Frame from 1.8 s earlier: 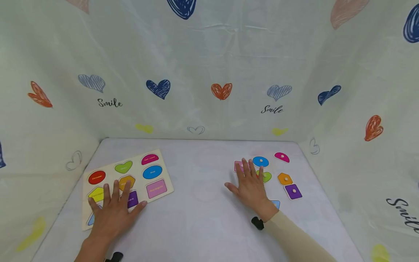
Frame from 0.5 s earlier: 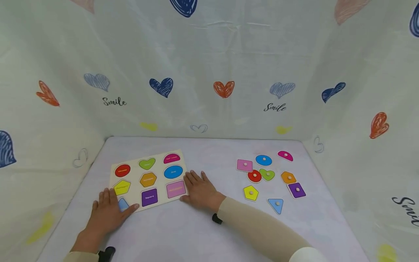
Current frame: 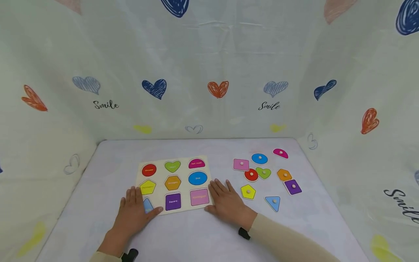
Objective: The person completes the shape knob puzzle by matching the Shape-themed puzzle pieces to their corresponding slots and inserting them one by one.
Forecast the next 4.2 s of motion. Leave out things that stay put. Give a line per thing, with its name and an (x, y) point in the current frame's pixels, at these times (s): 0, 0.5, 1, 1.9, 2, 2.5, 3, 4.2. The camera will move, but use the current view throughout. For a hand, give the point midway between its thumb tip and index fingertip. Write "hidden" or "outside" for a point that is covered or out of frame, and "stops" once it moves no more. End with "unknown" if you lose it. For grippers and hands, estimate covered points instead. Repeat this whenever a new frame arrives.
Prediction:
wooden shape puzzle board: (173, 183) (190, 188) (195, 189) stops
left hand: (145, 202) (162, 206) (164, 212) stops
right hand: (205, 200) (222, 207) (229, 208) (230, 204) (232, 199) (254, 176) (251, 176) (254, 169)

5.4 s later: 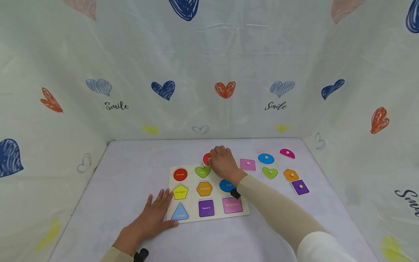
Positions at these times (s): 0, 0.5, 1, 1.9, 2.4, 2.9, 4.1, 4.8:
red circle puzzle piece: (209, 159) (193, 164) (181, 171) stops
right hand: (209, 160) (192, 164) (179, 171) (179, 173) (179, 173) (179, 172) (253, 166) (273, 173)

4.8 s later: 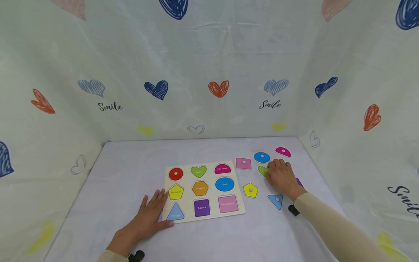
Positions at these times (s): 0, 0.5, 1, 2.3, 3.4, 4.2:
green heart puzzle piece: (265, 171) (265, 171) (266, 171) (246, 159) (200, 165) (197, 169)
right hand: (268, 172) (268, 171) (268, 172) (248, 160) (202, 163) (199, 168)

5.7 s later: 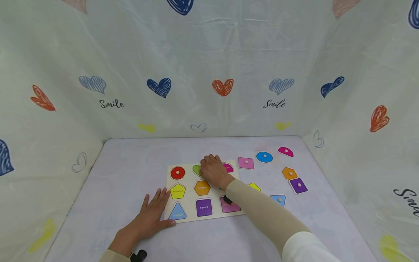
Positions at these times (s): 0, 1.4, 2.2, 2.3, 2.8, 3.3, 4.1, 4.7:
right hand: (200, 169) (201, 169) (216, 160) (220, 160) (249, 155) (277, 150) (286, 151) (287, 153)

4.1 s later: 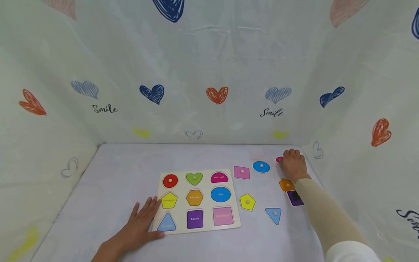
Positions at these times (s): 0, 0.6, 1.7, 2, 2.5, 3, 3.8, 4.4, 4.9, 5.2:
magenta semicircle puzzle piece: (282, 160) (282, 160) (274, 156) (263, 154) (243, 157) (228, 163) (219, 175) stops
right hand: (284, 161) (286, 163) (279, 160) (266, 157) (245, 158) (229, 165) (219, 175) stops

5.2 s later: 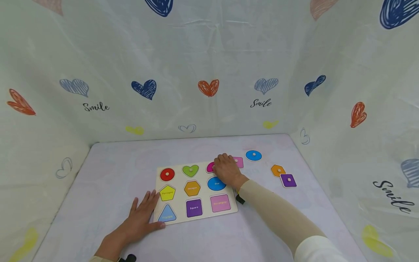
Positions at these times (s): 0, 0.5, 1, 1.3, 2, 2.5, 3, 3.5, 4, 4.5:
right hand: (213, 167) (213, 168) (213, 168) (213, 168) (217, 166) (224, 163) (239, 169) (242, 185) (242, 189) (243, 190)

